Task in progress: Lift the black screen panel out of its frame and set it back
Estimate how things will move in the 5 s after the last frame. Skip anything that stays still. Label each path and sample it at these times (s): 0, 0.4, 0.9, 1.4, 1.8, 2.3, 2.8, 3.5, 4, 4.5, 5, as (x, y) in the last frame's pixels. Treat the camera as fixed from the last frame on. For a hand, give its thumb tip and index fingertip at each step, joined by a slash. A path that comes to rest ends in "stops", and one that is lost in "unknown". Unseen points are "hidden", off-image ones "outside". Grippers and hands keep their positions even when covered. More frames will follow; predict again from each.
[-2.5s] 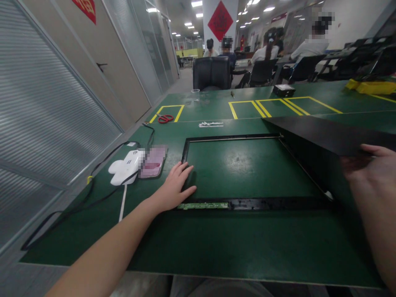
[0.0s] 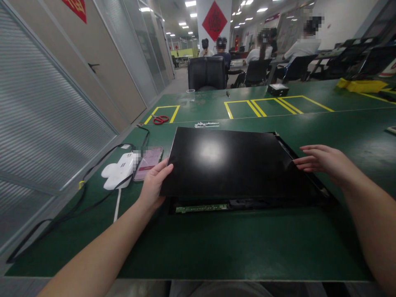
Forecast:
black screen panel: (230, 162) (229, 161) (237, 165) (237, 166) (237, 166) (236, 165) (236, 166) (237, 166) stops
left hand: (177, 166)/(178, 158) (177, 165)/(177, 158) (188, 171)/(186, 163) (189, 171)/(187, 164) (189, 171)/(188, 165) (184, 170)/(186, 164) (184, 171)/(183, 162) (185, 175)/(186, 165) (186, 177)/(187, 169) stops
right hand: (302, 154)/(300, 150) (303, 153)/(300, 150) (302, 155)/(301, 153) (297, 157)/(297, 158) stops

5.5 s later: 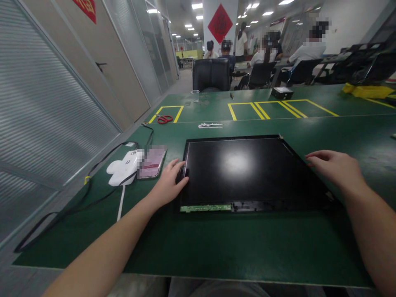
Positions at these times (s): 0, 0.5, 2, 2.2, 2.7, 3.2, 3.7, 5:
black screen panel: (242, 169) (242, 169) (237, 167) (237, 167) (237, 167) (235, 166) (235, 165) (238, 166)
left hand: (186, 178)/(186, 164) (184, 176)/(183, 167) (185, 171)/(179, 160) (185, 171)/(179, 160) (183, 169)/(183, 163) (181, 167)/(174, 161) (184, 168)/(178, 160) (185, 168)/(187, 159)
right hand: (309, 158)/(307, 160) (302, 161)/(298, 163) (299, 165)/(291, 163) (300, 167)/(290, 164) (302, 170)/(291, 163) (301, 169)/(289, 163) (299, 167)/(289, 162) (288, 156)/(287, 156)

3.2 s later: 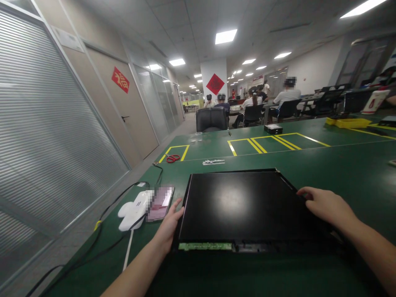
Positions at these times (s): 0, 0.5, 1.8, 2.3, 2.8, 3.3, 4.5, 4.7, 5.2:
black screen panel: (241, 203) (241, 202) (243, 202) (244, 191) (267, 188) (330, 168) (329, 172) stops
left hand: (188, 206)/(181, 200) (191, 207)/(185, 198) (192, 208)/(194, 197) (184, 202)/(185, 190) (190, 207)/(188, 194) (209, 271)/(220, 232) (208, 257)/(216, 229) stops
right hand: (310, 203)/(297, 196) (308, 201)/(296, 195) (293, 189)/(293, 188) (304, 185)/(294, 180) (327, 183)/(322, 187) (351, 181)/(366, 183) unknown

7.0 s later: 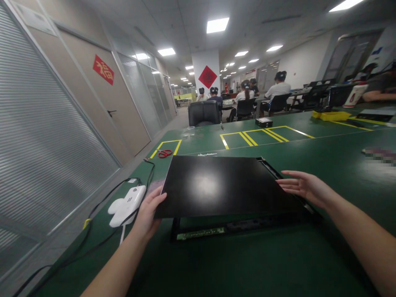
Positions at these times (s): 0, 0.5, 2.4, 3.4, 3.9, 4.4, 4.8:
black screen panel: (222, 185) (227, 187) (230, 189) (230, 188) (231, 188) (232, 190) (233, 191)
left hand: (171, 194)/(173, 186) (181, 197)/(182, 190) (184, 198)/(188, 190) (186, 198)/(188, 190) (183, 198)/(183, 190) (185, 203)/(186, 193) (187, 206)/(189, 195)

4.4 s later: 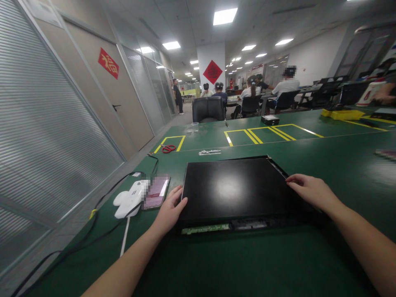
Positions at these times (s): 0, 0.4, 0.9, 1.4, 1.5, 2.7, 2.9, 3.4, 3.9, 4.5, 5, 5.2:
left hand: (188, 198)/(189, 189) (190, 201)/(191, 191) (190, 203)/(192, 191) (188, 202)/(191, 191) (188, 202)/(190, 191) (190, 202)/(188, 191) (194, 217)/(195, 197) (193, 224)/(200, 206) (194, 217)/(201, 204) (184, 202)/(187, 195) (185, 193)/(186, 184) (182, 191)/(181, 182)
right hand: (288, 182)/(286, 183) (290, 182)/(288, 183) (289, 182)/(287, 183) (289, 181)/(287, 182) (290, 182)/(287, 183) (290, 181)/(288, 183) (290, 181)/(288, 183) (290, 181)/(289, 183) (291, 181)/(290, 183) (295, 182)/(293, 183) stops

